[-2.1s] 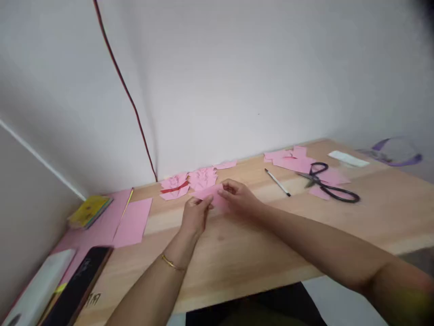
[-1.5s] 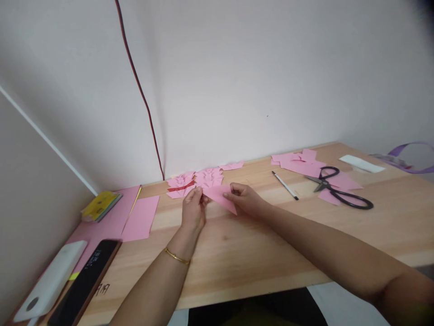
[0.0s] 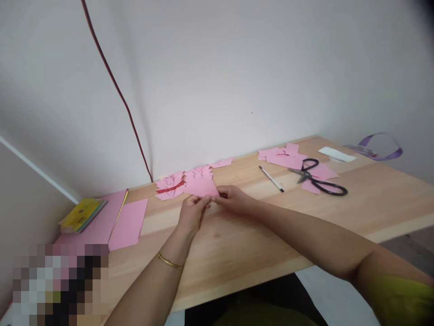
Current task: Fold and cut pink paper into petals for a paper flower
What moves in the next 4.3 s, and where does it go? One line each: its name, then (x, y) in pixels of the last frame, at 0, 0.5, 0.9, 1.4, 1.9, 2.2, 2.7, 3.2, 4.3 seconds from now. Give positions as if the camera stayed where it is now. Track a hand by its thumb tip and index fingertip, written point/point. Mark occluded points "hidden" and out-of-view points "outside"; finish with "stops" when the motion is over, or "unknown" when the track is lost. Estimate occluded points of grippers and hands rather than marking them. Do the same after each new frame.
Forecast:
folded pink paper triangle: (205, 188) (205, 186) (206, 188) (204, 188) (210, 195) (209, 202) (211, 198) (213, 196) (214, 192)
left hand: (211, 196)/(208, 202) (190, 186)/(188, 193) (208, 195)/(206, 200) (203, 194)/(201, 198) (208, 196)/(205, 198) (206, 195)/(206, 195) (210, 197)/(211, 200) (211, 198)/(212, 202) (209, 195)/(210, 198)
right hand: (211, 198)/(215, 204) (214, 196)/(221, 199) (213, 198)/(217, 202) (217, 187)/(221, 193) (216, 194)/(215, 190) (218, 196)/(217, 199) (221, 193)/(217, 196) (214, 194)/(213, 195) (218, 188)/(221, 194)

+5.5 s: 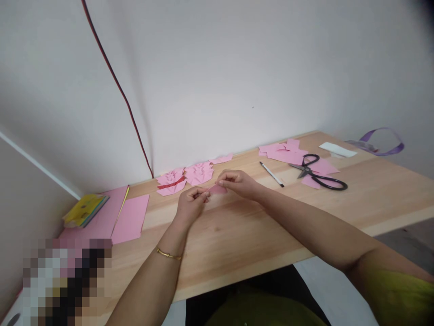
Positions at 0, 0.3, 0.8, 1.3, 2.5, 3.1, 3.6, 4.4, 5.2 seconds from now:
folded pink paper triangle: (217, 189) (217, 190) (219, 186) (216, 196) (209, 195) (212, 200) (206, 188) (213, 191) (208, 190)
right hand: (220, 183)/(220, 187) (220, 182)/(222, 186) (223, 178)/(224, 182) (216, 191)/(216, 194) (217, 188)/(217, 190) (217, 194)/(221, 195) (220, 180)/(220, 179) (215, 195)/(216, 192) (216, 188)/(221, 189)

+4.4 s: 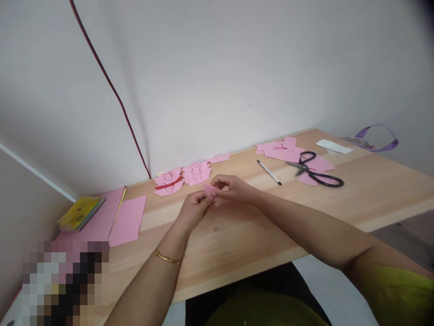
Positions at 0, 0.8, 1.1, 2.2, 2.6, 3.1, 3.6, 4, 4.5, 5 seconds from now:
folded pink paper triangle: (211, 191) (206, 190) (204, 187) (203, 189) (201, 190) (202, 190) (205, 190) stops
left hand: (215, 197)/(215, 201) (213, 196)/(213, 197) (211, 194)/(212, 195) (211, 193)/(211, 189) (211, 193)/(210, 191) (210, 192)/(210, 192) (205, 187)/(207, 192) (199, 186)/(197, 192) (185, 182)/(195, 188) (202, 186)/(207, 191)
right hand: (213, 194)/(214, 192) (214, 188)/(219, 189) (215, 186)/(217, 186) (215, 188)/(213, 181) (214, 188)/(213, 183) (213, 188)/(214, 189) (213, 187)/(217, 191) stops

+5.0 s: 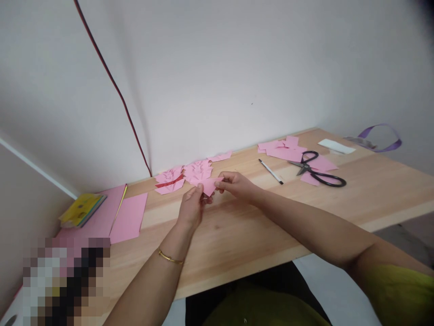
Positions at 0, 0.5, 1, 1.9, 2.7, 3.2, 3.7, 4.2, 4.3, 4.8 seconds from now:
folded pink paper triangle: (207, 187) (205, 187) (207, 186) (203, 189) (201, 187) stops
black-handled scissors: (309, 169) (309, 169) (309, 169) (309, 169) (309, 169) (309, 169) (321, 158) (241, 172) (229, 180) (229, 179)
left hand: (203, 184)/(208, 189) (192, 180)/(196, 186) (203, 185)/(200, 187) (190, 180)/(192, 185) (198, 185)/(194, 186) (196, 184)/(191, 186) (202, 187)/(196, 186) (199, 185)/(195, 181) (196, 184)/(192, 184) (197, 185)/(192, 186)
right hand: (215, 184)/(219, 189) (215, 184)/(219, 188) (215, 187)/(219, 190) (216, 185)/(214, 193) (214, 192)/(218, 198) (287, 165)/(286, 167) (320, 168)/(330, 171) (247, 179)/(243, 173) (240, 188)/(236, 183) (226, 188)/(221, 178)

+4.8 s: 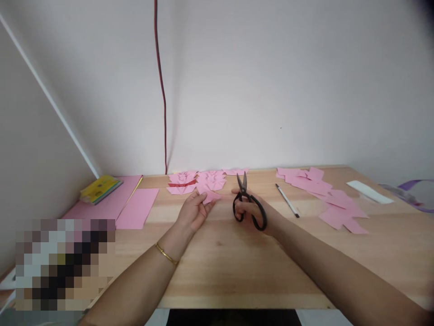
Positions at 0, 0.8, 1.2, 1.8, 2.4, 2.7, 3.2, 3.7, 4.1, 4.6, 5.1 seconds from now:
folded pink paper triangle: (210, 195) (218, 201) (214, 198) (216, 200) (216, 200) (216, 200) (219, 203) (219, 203) (220, 203) (225, 210) (225, 210)
black-handled scissors: (245, 197) (239, 204) (242, 207) (239, 212) (237, 213) stops
left hand: (208, 193)/(203, 193) (216, 195)/(216, 196) (212, 194)/(210, 194) (215, 195)/(214, 195) (216, 195)/(215, 196) (216, 195)/(216, 195) (219, 197)/(219, 198) (220, 199)/(220, 200) (220, 199)/(221, 200) (225, 204)/(226, 204) (226, 205)/(227, 205)
right hand: (237, 204)/(233, 193) (227, 206)/(232, 193) (233, 208)/(232, 196) (232, 213)/(230, 203) (236, 215)/(229, 205) (236, 216)/(229, 207) (235, 215)/(230, 209) (235, 215)/(231, 211) (234, 213)/(229, 204) (230, 214)/(229, 208) (232, 215)/(231, 212)

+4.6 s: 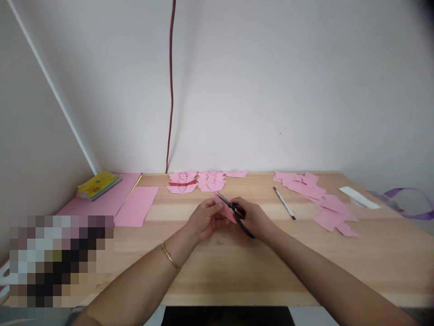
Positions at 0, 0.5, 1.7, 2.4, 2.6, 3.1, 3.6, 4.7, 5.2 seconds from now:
folded pink paper triangle: (226, 210) (225, 210) (224, 204) (223, 204) (221, 204) (220, 203) (217, 198) (226, 211) (226, 214)
black-handled scissors: (237, 212) (237, 214) (242, 204) (243, 205) (240, 205) (242, 204) (243, 206) (238, 213) (237, 214)
left hand: (226, 204)/(226, 204) (226, 205)/(227, 205) (223, 202)/(220, 204) (225, 206)/(214, 200) (224, 204)/(219, 202) (219, 199)/(216, 200) (214, 194)/(209, 195) (224, 202)/(223, 203) (224, 203)/(223, 204)
right hand: (230, 214)/(229, 208) (232, 216)/(230, 212) (231, 210)/(233, 198) (231, 210)/(233, 198) (230, 212)/(231, 200) (230, 209)/(232, 198) (233, 215)/(233, 198) (231, 216)/(228, 208) (232, 216)/(229, 208)

